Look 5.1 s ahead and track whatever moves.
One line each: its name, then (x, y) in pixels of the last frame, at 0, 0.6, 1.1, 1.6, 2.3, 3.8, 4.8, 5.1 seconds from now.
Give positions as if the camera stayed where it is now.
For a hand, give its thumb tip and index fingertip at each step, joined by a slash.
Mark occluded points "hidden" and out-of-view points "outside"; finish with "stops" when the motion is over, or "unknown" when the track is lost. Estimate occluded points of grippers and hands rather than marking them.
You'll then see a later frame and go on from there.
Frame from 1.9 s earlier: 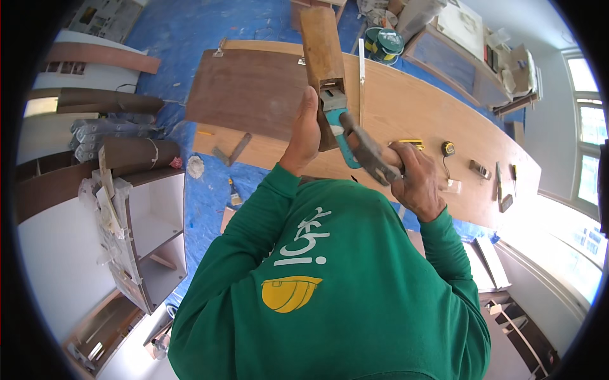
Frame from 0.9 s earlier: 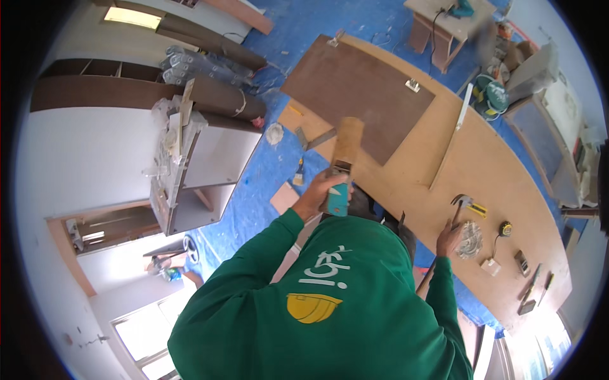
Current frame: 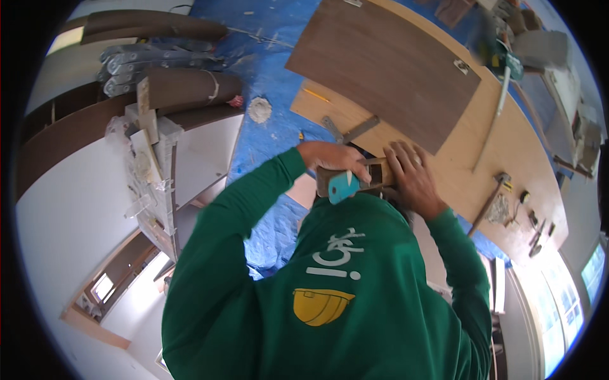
wooden hand plane with teal blade: (369, 175) (349, 120) (267, 69) (354, 104) (289, 133) (283, 70) (291, 62) (290, 65)
left hand: (371, 173)/(368, 181) (315, 107)/(318, 96) (243, 73)/(253, 74) (203, 53)/(211, 56) outside (348, 54)/(360, 73) unknown
right hand: (394, 185)/(395, 150) (387, 110)/(322, 130) (283, 61)/(266, 80) (348, 100)/(341, 110) (289, 120)/(279, 123) (295, 59)/(291, 59) (307, 43)/(300, 47) (303, 54)/(296, 53)

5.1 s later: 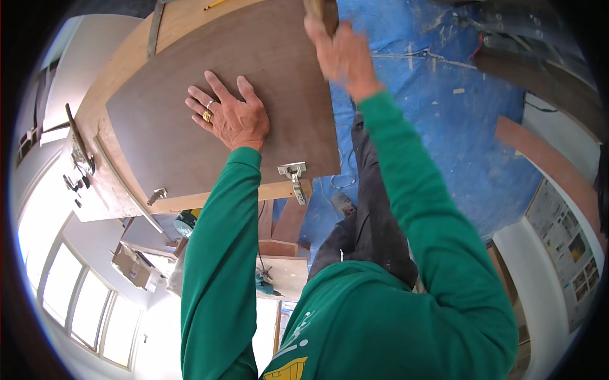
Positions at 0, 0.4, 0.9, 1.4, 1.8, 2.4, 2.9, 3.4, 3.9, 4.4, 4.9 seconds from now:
wooden hand plane with teal blade: (322, 9) (327, 107) (315, 53) outside (332, 121) (331, 102) (330, 85) (324, 71) (344, 117) outside (348, 179)
right hand: (311, 37)/(334, 33) (327, 147)/(343, 134) (311, 97)/(330, 89) (306, 41)/(322, 27) (325, 160)/(339, 143) outside (326, 127)/(341, 114) (322, 126)/(335, 110) (341, 157)/(354, 140) (319, 1)/outside (345, 207)/(354, 193)

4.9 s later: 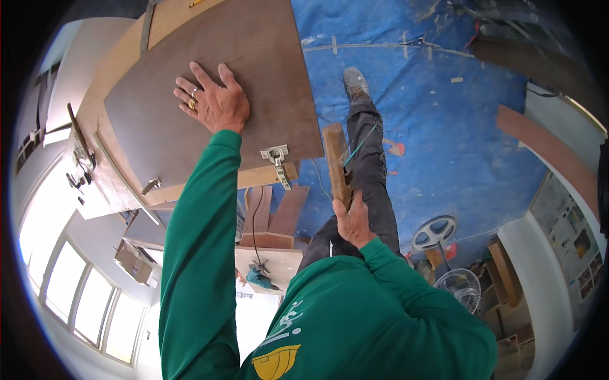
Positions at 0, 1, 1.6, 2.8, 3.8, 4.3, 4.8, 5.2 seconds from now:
wooden hand plane with teal blade: (338, 166) (329, 146) outside (339, 168) (370, 151) (306, 5) (306, 26) (314, 106)
right hand: (334, 195)/(345, 181) (328, 183)/(339, 167) (287, 24)/(316, 19) (332, 193)/(346, 181) (367, 170)/(372, 169) (300, 39)/(321, 40) (296, 51)/(324, 55) (315, 148)/(331, 133)

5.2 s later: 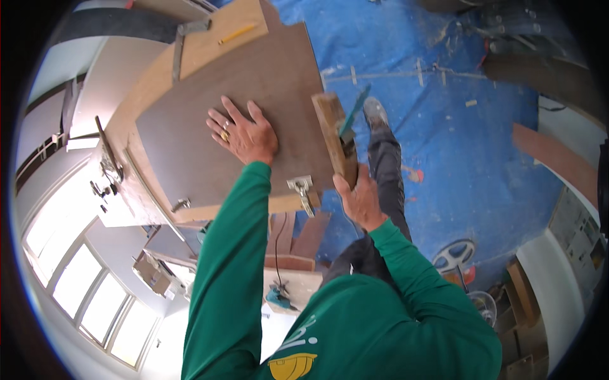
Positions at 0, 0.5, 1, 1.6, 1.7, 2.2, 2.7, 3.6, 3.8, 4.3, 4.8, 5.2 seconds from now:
wooden hand plane with teal blade: (336, 139) (327, 72) (332, 100) (352, 170) (353, 181) (345, 165) (336, 147) (347, 177) (331, 90) (333, 94) (324, 90) (327, 40)
right hand: (337, 177)/(351, 164) (318, 96)/(340, 93) (328, 138)/(349, 129) (342, 199)/(358, 188) (345, 211)/(359, 199) (298, 42)/(321, 24) (337, 184)/(351, 172) (344, 211)/(357, 198) (329, 133)/(338, 118) (329, 137)/(348, 130) (328, 128)/(343, 117) (317, 56)/(320, 47)

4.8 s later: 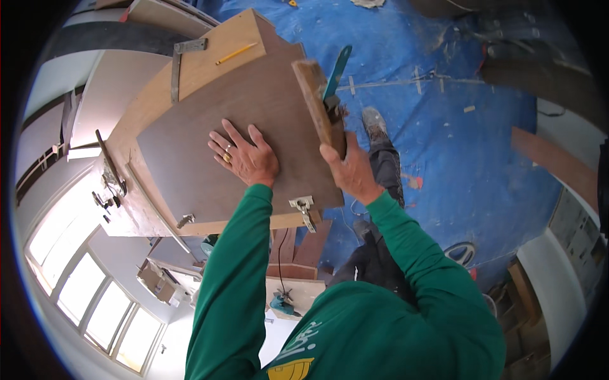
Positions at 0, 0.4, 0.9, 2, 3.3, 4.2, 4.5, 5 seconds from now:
wooden hand plane with teal blade: (320, 109) (320, 57) (342, 171) (371, 168) (361, 318) (354, 327) (342, 317) (348, 303)
left hand: (252, 127)/(222, 121) (255, 124)/(223, 119) (250, 123)/(219, 118) (255, 122)/(223, 118) (337, 325)/(342, 304) (382, 312)/(386, 297) (453, 253)/(462, 242) (432, 281)/(434, 270)
right hand: (325, 149)/(339, 135) (311, 74)/(314, 64) (339, 210)/(353, 192) (369, 207)/(373, 190) (385, 331)/(358, 307) (361, 326)/(361, 317) (351, 316)/(348, 309) (358, 305)/(351, 291)

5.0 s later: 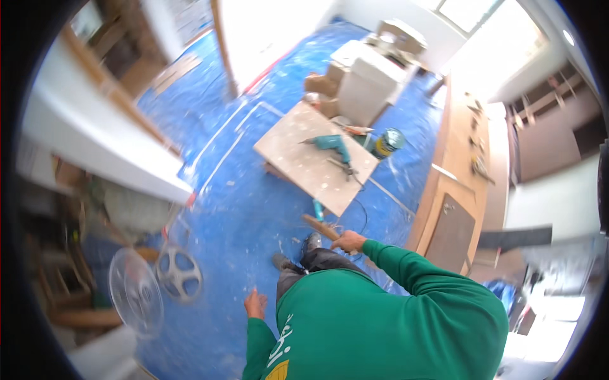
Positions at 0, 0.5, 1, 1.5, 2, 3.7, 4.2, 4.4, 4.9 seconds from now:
wooden hand plane with teal blade: (325, 231) (340, 234) (352, 259) (307, 338) (295, 350) (435, 335) (470, 296) (478, 280) (479, 227)
left hand: (255, 291)/(258, 292) (252, 266)/(249, 269) (252, 228)/(249, 232) (253, 213)/(247, 216) (316, 238)/(310, 237) (373, 316)/(366, 316) (371, 328)/(364, 332) (382, 309)/(372, 309) (403, 315)/(394, 315)
right hand: (331, 248)/(340, 248) (338, 258)/(345, 257) (338, 275)/(346, 280) (293, 336)/(299, 343) (284, 349)/(286, 352) (431, 343)/(431, 347) (465, 304)/(466, 307) (474, 289)/(475, 289) (476, 235)/(481, 234)

